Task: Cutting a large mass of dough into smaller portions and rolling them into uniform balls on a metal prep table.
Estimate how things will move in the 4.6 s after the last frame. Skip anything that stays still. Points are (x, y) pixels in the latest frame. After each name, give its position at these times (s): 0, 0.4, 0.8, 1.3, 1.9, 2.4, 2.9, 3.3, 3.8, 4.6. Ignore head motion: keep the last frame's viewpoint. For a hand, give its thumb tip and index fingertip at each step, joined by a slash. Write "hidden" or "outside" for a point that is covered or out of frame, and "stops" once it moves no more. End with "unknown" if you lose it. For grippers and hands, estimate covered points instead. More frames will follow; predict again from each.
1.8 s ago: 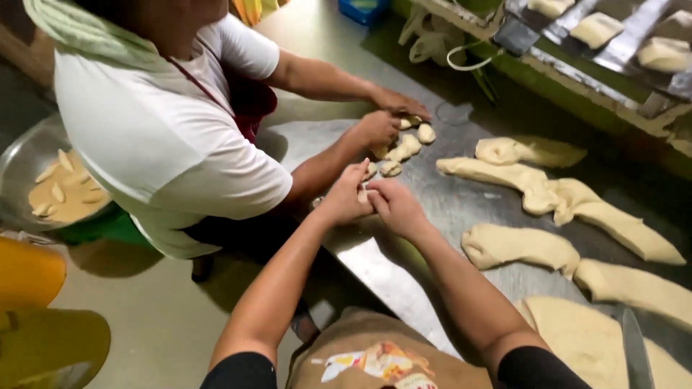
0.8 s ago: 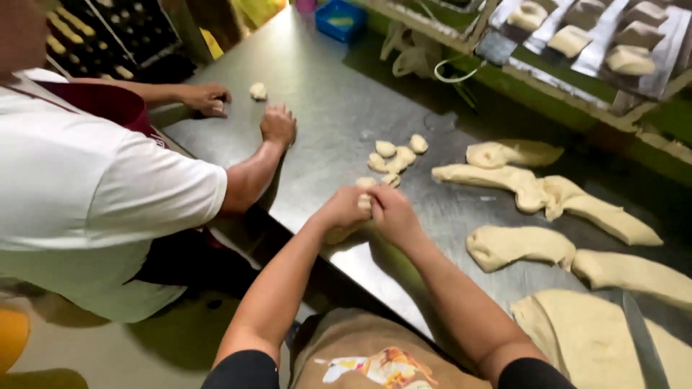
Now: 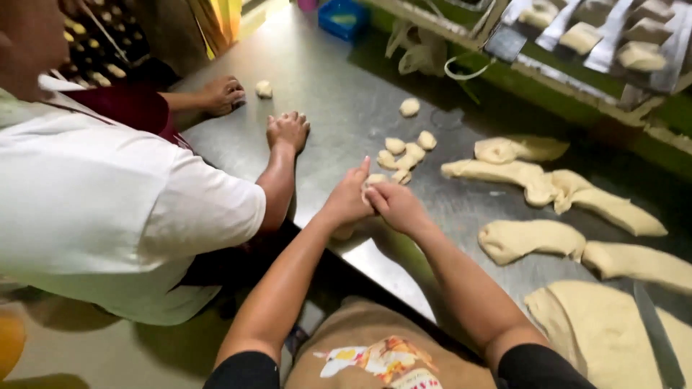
short dough rope: (370, 188) (363, 195) (383, 189) (347, 213) (379, 192) (344, 207) (354, 203) (350, 190) (383, 194) hidden
left hand: (376, 212)/(369, 169) (387, 197)/(376, 205) (388, 217)/(373, 169) (387, 204)/(380, 206) (386, 211)/(370, 161) (374, 200)/(362, 200) (362, 213)/(362, 185) (377, 190)/(366, 187) (400, 207)/(383, 170) (345, 243)/(340, 201)
right hand: (367, 196)/(362, 190) (377, 188)/(382, 211) (409, 160)/(409, 140) (375, 184)/(381, 201) (378, 192)/(376, 202) (378, 232)/(376, 223) (358, 203)/(354, 194) (383, 214)/(378, 210) (388, 191)/(382, 188) (346, 219)/(351, 216)

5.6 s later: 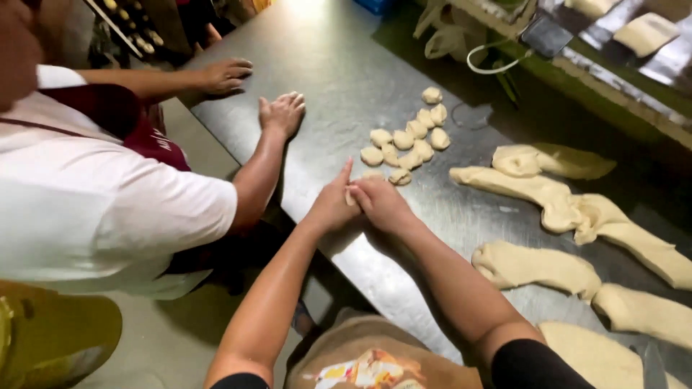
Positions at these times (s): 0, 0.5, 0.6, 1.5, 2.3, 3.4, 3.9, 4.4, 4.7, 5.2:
thick dough strip: (535, 267) (535, 267) (535, 267) (535, 267) (520, 276) (405, 276) (415, 270) (399, 274) (381, 270) (358, 253)
left hand: (358, 210)/(350, 167) (354, 202)/(349, 198) (352, 203)/(343, 195) (350, 193)/(343, 197) (480, 281)/(491, 266) (368, 268)/(373, 238) (338, 239)/(340, 225) (457, 370)/(470, 318) (433, 340)/(437, 291) (413, 248)/(407, 251)
right hand: (353, 191)/(349, 192) (320, 217)/(338, 232) (306, 225)/(326, 225) (333, 242)/(334, 245) (541, 301)/(549, 273) (432, 310)/(453, 288) (463, 322)/(484, 299) (471, 337)/(463, 331) (427, 328)/(426, 316) (406, 241)/(419, 253)

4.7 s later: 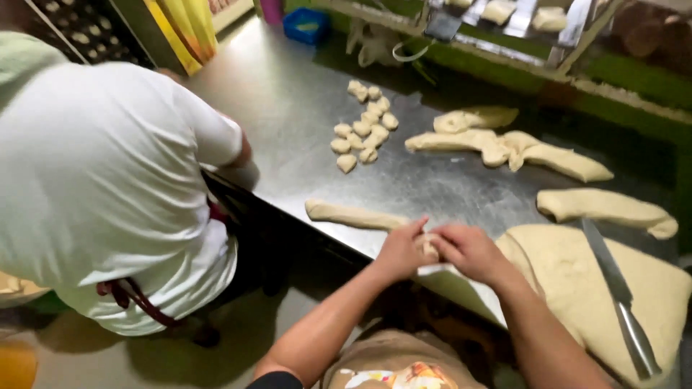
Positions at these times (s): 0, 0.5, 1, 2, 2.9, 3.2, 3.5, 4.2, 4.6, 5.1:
thick dough strip: (378, 223) (366, 212) (396, 204) (384, 210) (357, 207) (341, 204) (324, 206) (370, 203) (329, 205) (328, 195)
left hand: (436, 259)/(427, 222) (399, 192)/(394, 201) (394, 190)/(371, 156) (391, 192)/(372, 156) (389, 181)/(352, 171) (375, 188)/(369, 176) (385, 181)/(390, 187) (402, 188)/(392, 181) (373, 181)/(372, 186) (377, 203)/(377, 177)
right hand: (429, 240)/(425, 236) (393, 184)/(405, 199) (394, 161)/(385, 154) (394, 168)/(391, 180) (395, 156)/(394, 149) (368, 178)/(366, 173) (381, 158)/(390, 179) (399, 169)/(391, 161) (381, 189)/(387, 207) (382, 192)/(378, 183)

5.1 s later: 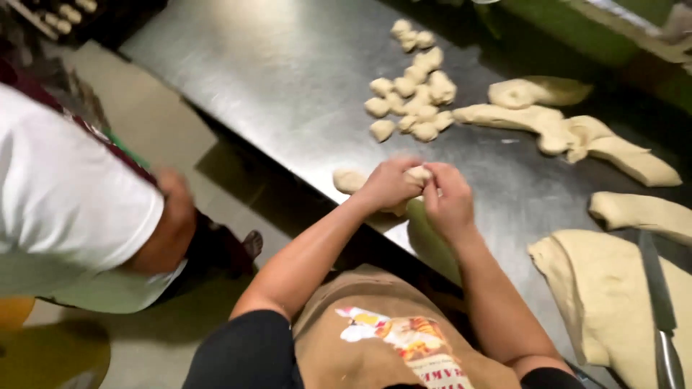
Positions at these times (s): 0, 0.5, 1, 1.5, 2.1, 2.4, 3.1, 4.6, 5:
thick dough strip: (378, 188) (382, 200) (375, 188) (360, 187) (360, 182) (372, 196) hidden hidden hidden
left hand: (420, 188)/(424, 157) (396, 177)/(373, 170) (436, 185)/(434, 175) (407, 188)/(382, 161) (407, 179)/(396, 175) (406, 169)/(368, 170) (387, 153)/(380, 157) (303, 81)/(319, 61) (378, 140)/(373, 137)
right hand: (428, 177)/(424, 164) (429, 233)/(426, 226) (443, 167)/(435, 170) (432, 168)/(425, 148) (409, 186)/(407, 190) (436, 156)/(431, 136) (389, 122)/(394, 149) (384, 117)/(377, 118) (380, 96)/(381, 125)

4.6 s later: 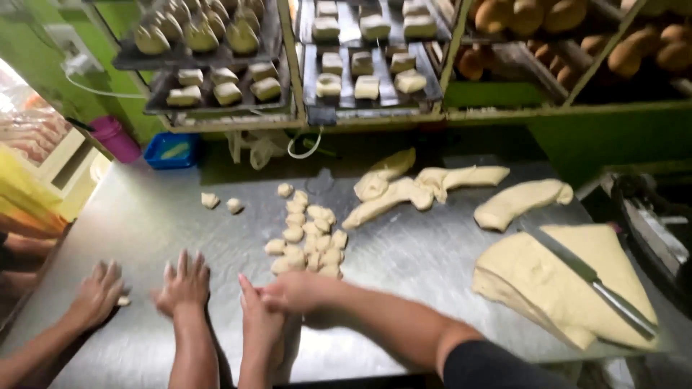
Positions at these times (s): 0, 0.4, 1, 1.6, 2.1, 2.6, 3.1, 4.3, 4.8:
thick dough strip: hidden hidden (275, 313) (279, 308) (282, 304) (298, 289) (287, 323) hidden outside
left hand: (191, 299)/(197, 269) (291, 298)/(286, 296) (286, 315)/(246, 290) (282, 312)/(273, 317) (298, 306)/(279, 291) (302, 286)/(290, 295) (300, 332)/(295, 318) (275, 335)/(276, 337) outside
right hand: (279, 292)/(275, 295) (264, 282)/(283, 293) (287, 295)/(276, 293) (269, 342)/(291, 347) (288, 297)/(272, 297) (303, 304)/(298, 285) (281, 321)/(280, 321) (249, 341)/(268, 344) (275, 280)/(270, 266)

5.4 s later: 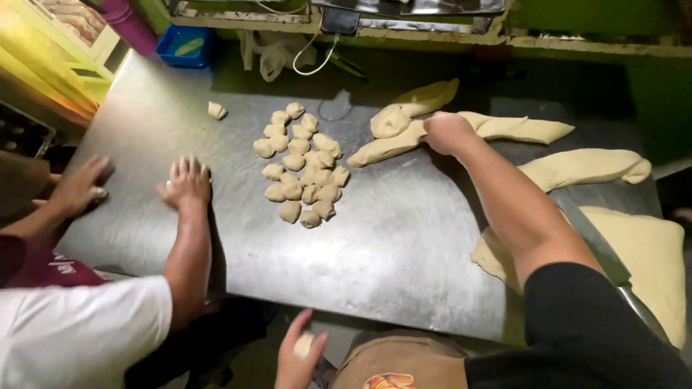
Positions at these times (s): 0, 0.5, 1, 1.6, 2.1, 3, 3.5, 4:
thick dough strip: (303, 346) (367, 180) (392, 163) (366, 325) (365, 298) (364, 260) (322, 364) outside
long thin dough strip: (398, 144) (417, 186) (426, 208) (396, 265) (395, 259) (397, 239) (345, 275) hidden
left hand: (331, 337)/(312, 313) (375, 183)/(371, 161) (400, 167)/(392, 164) (365, 294)/(368, 284) (376, 270)/(364, 266) (372, 255)/(358, 243) (340, 367)/(311, 346) outside/(355, 373)
right hand: (423, 138)/(426, 135) (439, 263)/(449, 225) (437, 183)/(435, 176) (391, 288)/(382, 257) (410, 270)/(426, 249) (412, 200)/(413, 166) unknown

